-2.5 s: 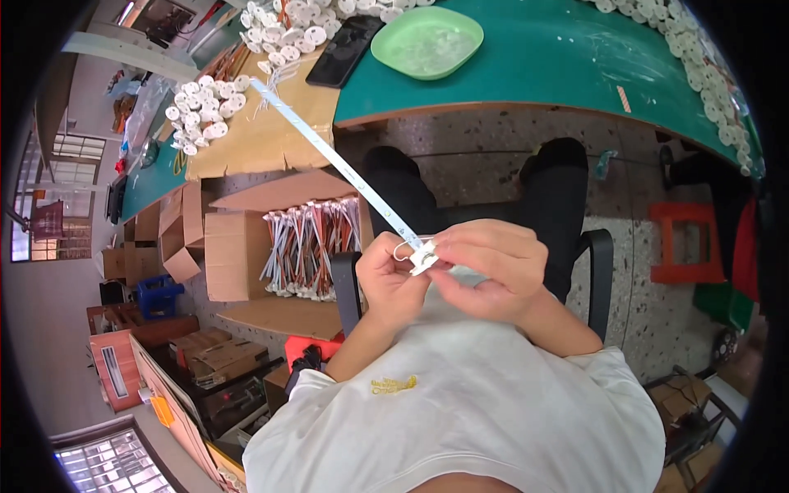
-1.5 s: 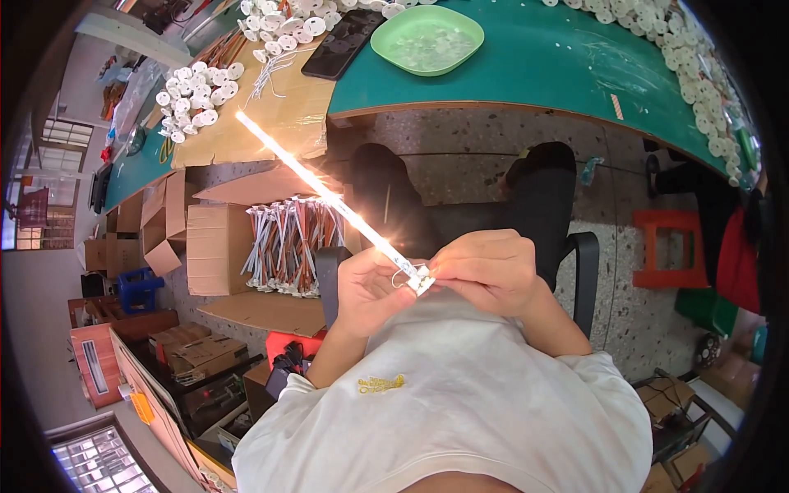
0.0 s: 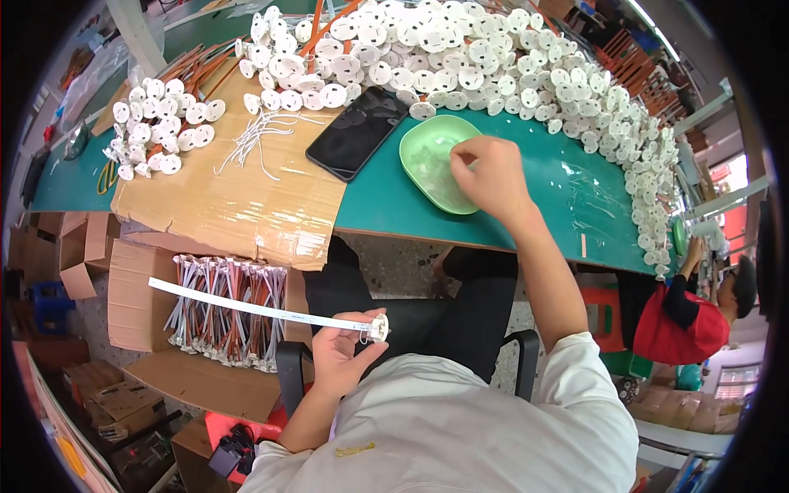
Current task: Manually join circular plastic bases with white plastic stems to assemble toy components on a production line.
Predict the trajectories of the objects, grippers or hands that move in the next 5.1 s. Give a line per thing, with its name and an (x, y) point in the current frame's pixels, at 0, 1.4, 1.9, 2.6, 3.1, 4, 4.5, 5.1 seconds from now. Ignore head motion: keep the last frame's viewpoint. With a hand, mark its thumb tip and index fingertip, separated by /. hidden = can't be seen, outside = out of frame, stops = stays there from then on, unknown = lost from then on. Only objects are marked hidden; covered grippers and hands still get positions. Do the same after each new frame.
LED strip with round white base: (277, 313) (399, 380) (395, 387) (407, 396) (409, 400) (224, 170) hidden hidden
left hand: (382, 346)/(370, 320) (459, 400)/(451, 369) (450, 407)/(442, 375) (449, 416)/(437, 378) (445, 416)/(435, 382) (257, 193)/(240, 167) (126, 89)/(110, 93) (289, 73)/(304, 59)
right hand: (460, 162)/(458, 160) (470, 393)/(477, 390) (464, 394)/(471, 391) (466, 402)/(473, 401) (463, 400)/(469, 401) (485, 322)/(491, 314) (520, 252)/(515, 253) (517, 293)/(519, 292)

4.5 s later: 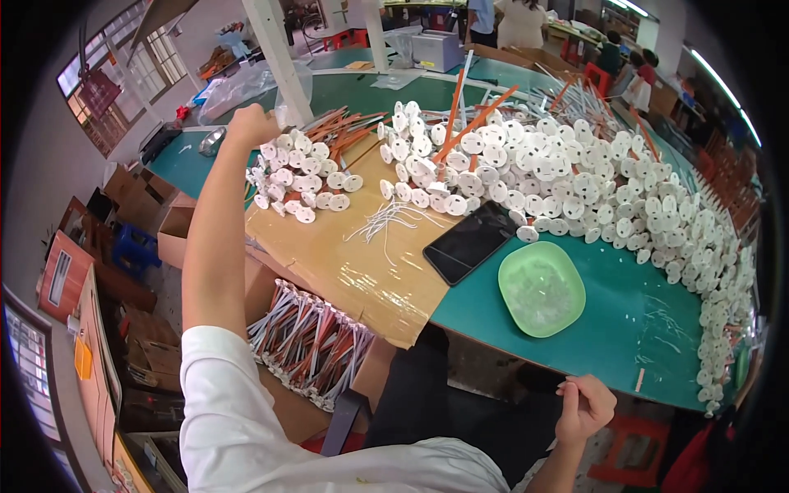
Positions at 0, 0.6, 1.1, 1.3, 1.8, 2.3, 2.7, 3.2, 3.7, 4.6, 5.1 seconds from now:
LED strip with round white base: hidden hidden (520, 399) (490, 423) (469, 410) (464, 381) (445, 357) (392, 360) (392, 360) (417, 457) (422, 463)
left hand: (277, 129)/(261, 125) (424, 175)/(438, 166) (481, 461)/(476, 456) (457, 480)/(470, 463) (450, 485)/(459, 451) (438, 473)/(465, 426) (434, 470)/(456, 417) (419, 456)/(430, 407) (426, 450)/(433, 402) (455, 487)/(458, 442) outside/(459, 449)
right hand: (574, 381)/(568, 381) (558, 416)/(558, 415) (497, 462)/(511, 462) (479, 483)/(490, 482) (481, 480)/(485, 482) (472, 472)/(477, 468) (462, 459)/(467, 452) (543, 307)/(550, 296) (551, 315)/(553, 311) (477, 483)/(485, 485) (480, 486)/(486, 489)

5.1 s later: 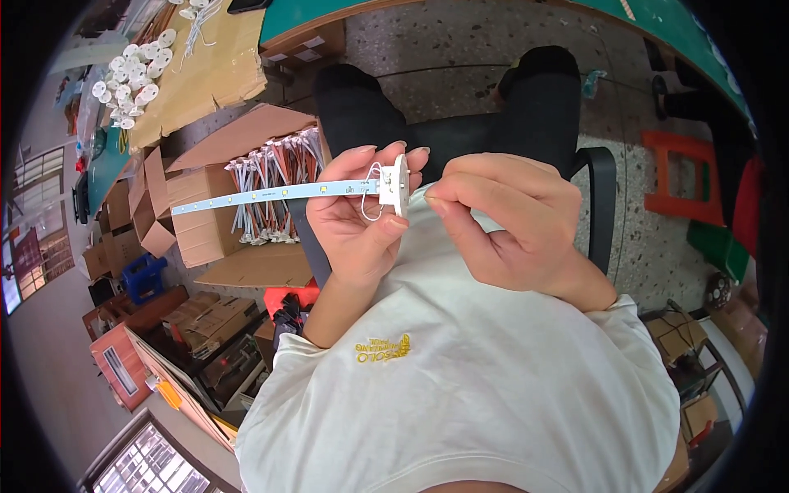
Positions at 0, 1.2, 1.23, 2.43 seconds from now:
LED strip with round white base: (300, 191) (260, 200) (261, 199) (64, 111)
left hand: (399, 227)/(358, 143) (419, 228)/(342, 114) (419, 228)/(344, 114) (106, 111)/(99, 110)
right hand: (445, 195)/(449, 191) (439, 200)/(442, 194) (440, 201)/(442, 195) (93, 476)/(83, 455)

